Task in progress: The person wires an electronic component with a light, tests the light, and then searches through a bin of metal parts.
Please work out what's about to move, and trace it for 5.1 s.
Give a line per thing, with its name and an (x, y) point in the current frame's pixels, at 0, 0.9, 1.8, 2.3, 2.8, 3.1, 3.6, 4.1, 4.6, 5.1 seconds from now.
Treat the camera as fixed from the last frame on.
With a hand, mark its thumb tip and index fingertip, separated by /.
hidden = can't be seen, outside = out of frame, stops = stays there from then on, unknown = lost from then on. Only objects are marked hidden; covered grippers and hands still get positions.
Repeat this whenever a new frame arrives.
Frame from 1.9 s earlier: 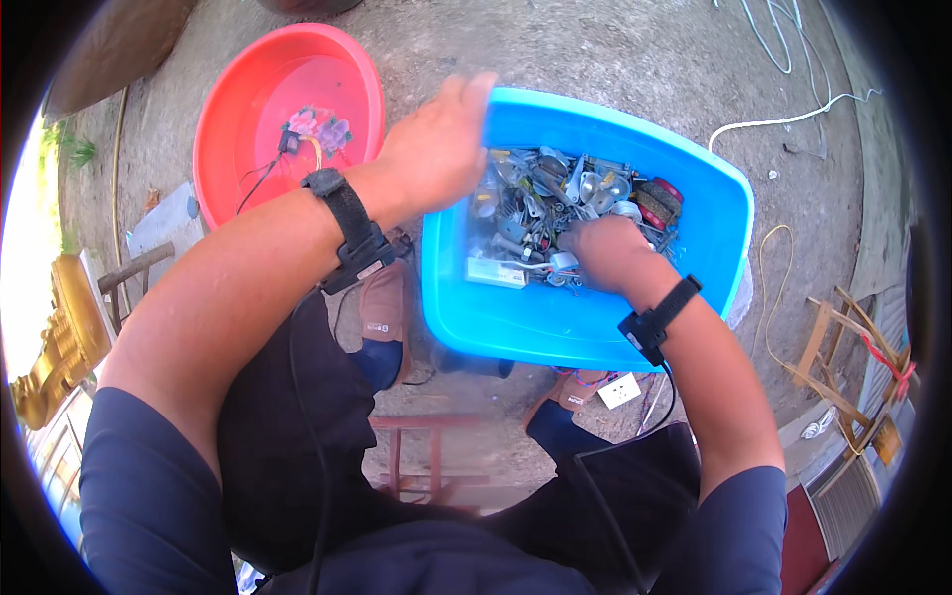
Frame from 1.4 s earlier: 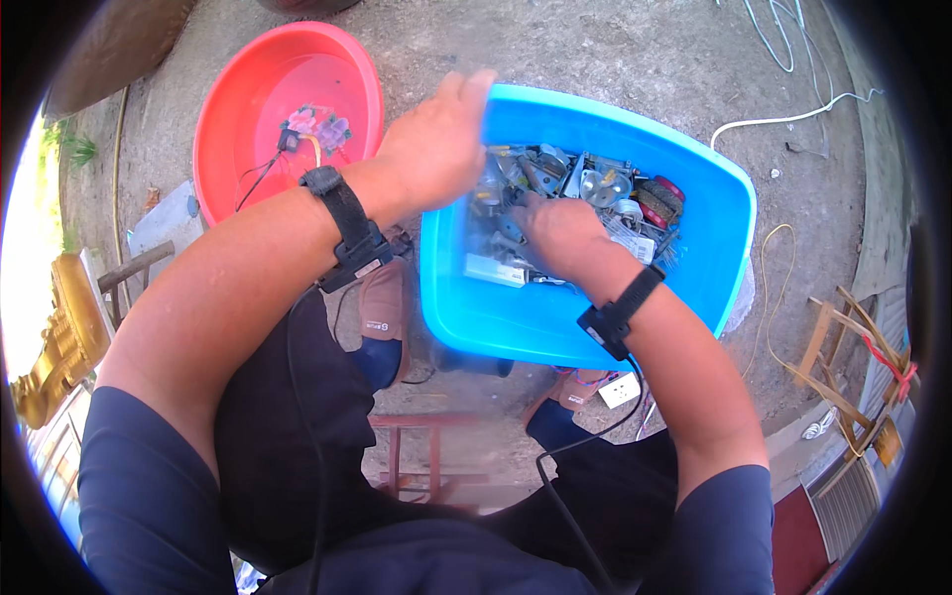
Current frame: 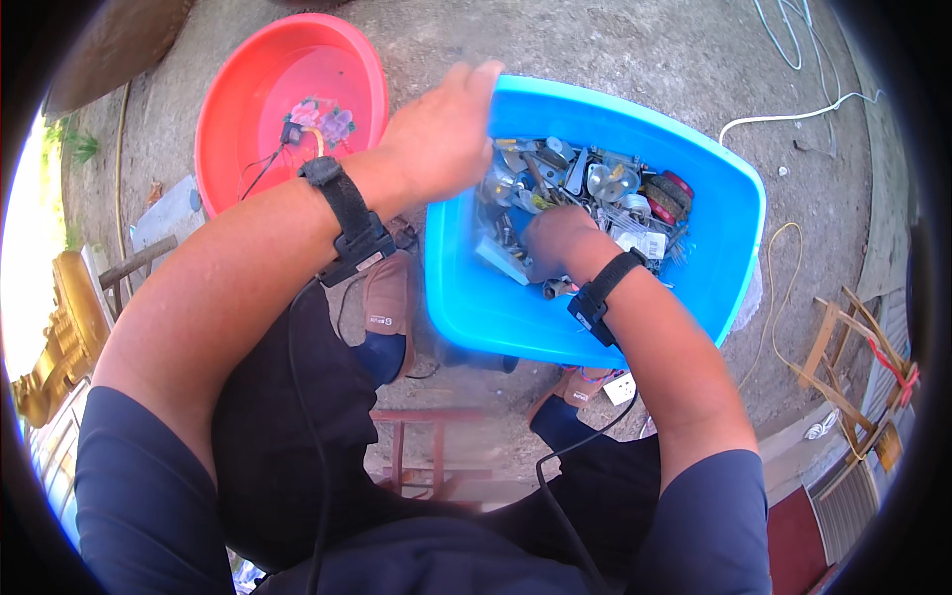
small clear plastic bag with white label: (503, 259) (503, 259) (503, 259) (494, 253) (549, 278) (608, 295) (652, 269) (617, 256) (626, 239) (626, 239)
right hand: (543, 279)/(548, 260) (621, 292)/(608, 274) (560, 264)/(550, 232) (511, 281)/(507, 228) (565, 287)/(553, 261) (632, 302)/(624, 281) (677, 276)/(671, 261) (679, 215)/(678, 195) (599, 210)/(590, 183) (529, 266)/(498, 255)

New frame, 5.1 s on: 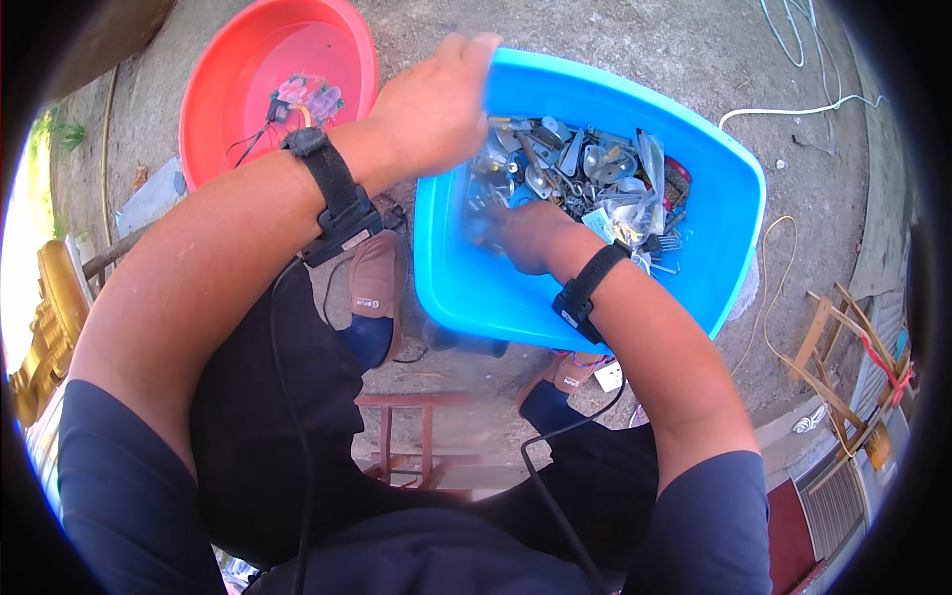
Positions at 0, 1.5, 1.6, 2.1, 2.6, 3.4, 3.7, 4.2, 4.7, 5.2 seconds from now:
right hand: (520, 246)/(488, 235) (513, 262)/(510, 260) (517, 262)/(517, 266) (504, 226)/(492, 189) (485, 259)/(475, 247) (550, 161)/(562, 128) (517, 175)/(522, 140) (509, 245)/(490, 223) (497, 178)/(517, 138) (473, 237)/(468, 210)

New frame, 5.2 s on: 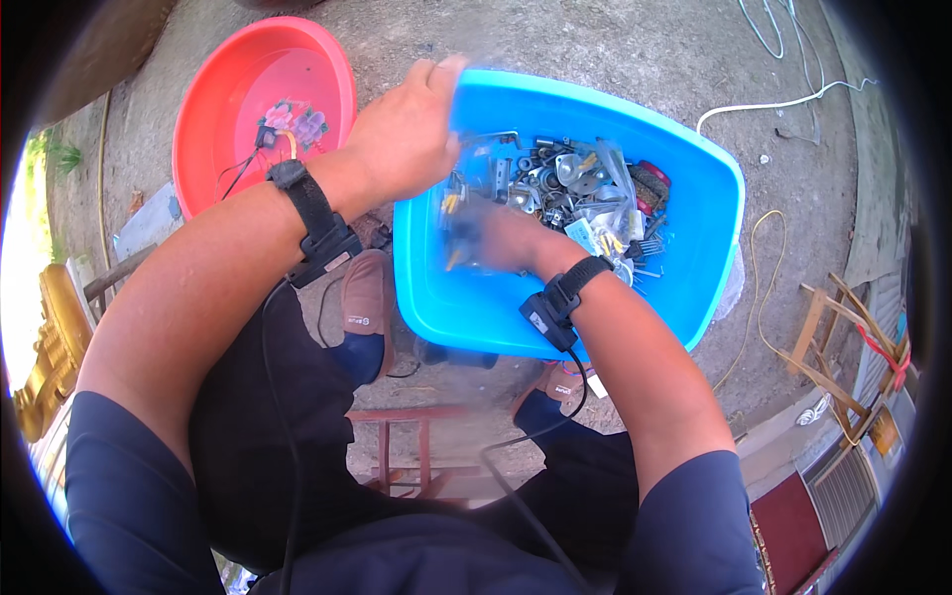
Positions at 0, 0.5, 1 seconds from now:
right hand: (458, 253)/(453, 226) (505, 202)/(501, 176) (561, 184)/(543, 159)

